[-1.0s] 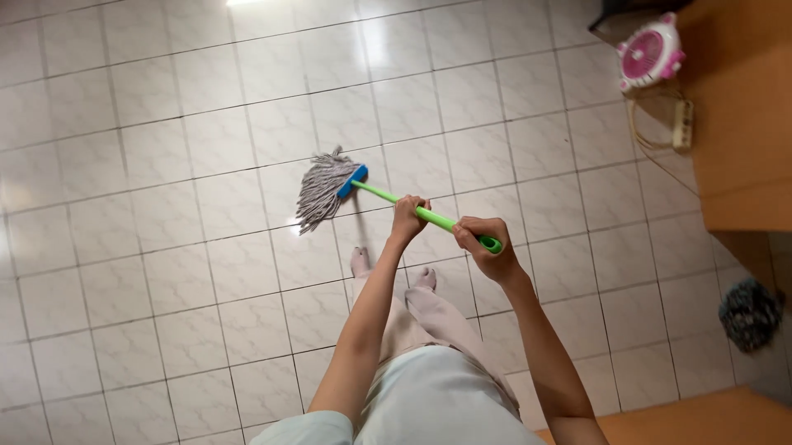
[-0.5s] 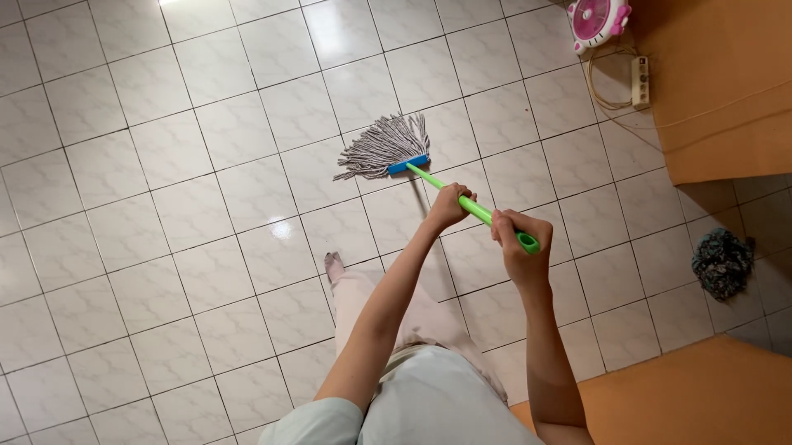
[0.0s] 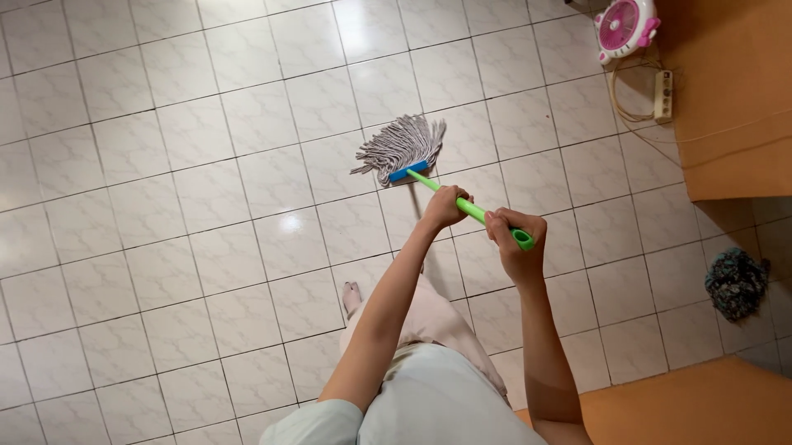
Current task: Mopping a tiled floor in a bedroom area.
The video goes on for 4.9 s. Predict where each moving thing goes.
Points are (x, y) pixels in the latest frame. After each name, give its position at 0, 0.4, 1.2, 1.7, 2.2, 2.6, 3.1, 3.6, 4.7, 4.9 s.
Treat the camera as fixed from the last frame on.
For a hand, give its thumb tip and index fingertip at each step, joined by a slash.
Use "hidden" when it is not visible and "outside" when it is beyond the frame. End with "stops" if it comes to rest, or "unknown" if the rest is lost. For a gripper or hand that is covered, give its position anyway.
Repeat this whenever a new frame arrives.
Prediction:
string mop with green handle and blue head: (424, 180) (315, 215) (179, 290) (235, 307) (363, 270) (476, 272) (433, 299) (299, 352) (290, 424) (327, 418)
left hand: (473, 201)/(467, 204) (385, 214)/(381, 221) (255, 272)/(255, 283) (307, 279)/(306, 289) (423, 268)/(415, 278) (513, 289)/(503, 292) (477, 299)/(470, 302) (365, 325)/(362, 329) (341, 377)/(340, 391) (378, 375)/(376, 388)
right hand: (493, 215)/(503, 240) (389, 232)/(398, 252) (233, 326)/(251, 326) (294, 339)/(315, 341) (455, 342)/(465, 357) (553, 368)/(549, 391) (502, 373)/(502, 394) (370, 395)/(372, 409) outside outside

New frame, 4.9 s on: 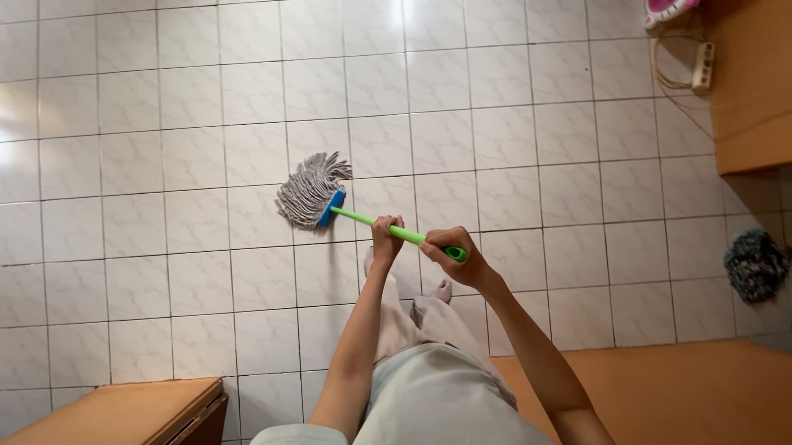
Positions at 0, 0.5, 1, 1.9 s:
string mop with green handle and blue head: (350, 214) (489, 206) (515, 233) (293, 290)
left hand: (399, 216)/(394, 230) (530, 236)/(522, 242) (539, 263)/(529, 262) (340, 277)/(338, 286)
right hand: (424, 247)/(437, 258) (591, 275)/(580, 290) (585, 287)/(584, 314) (330, 329)/(347, 332)

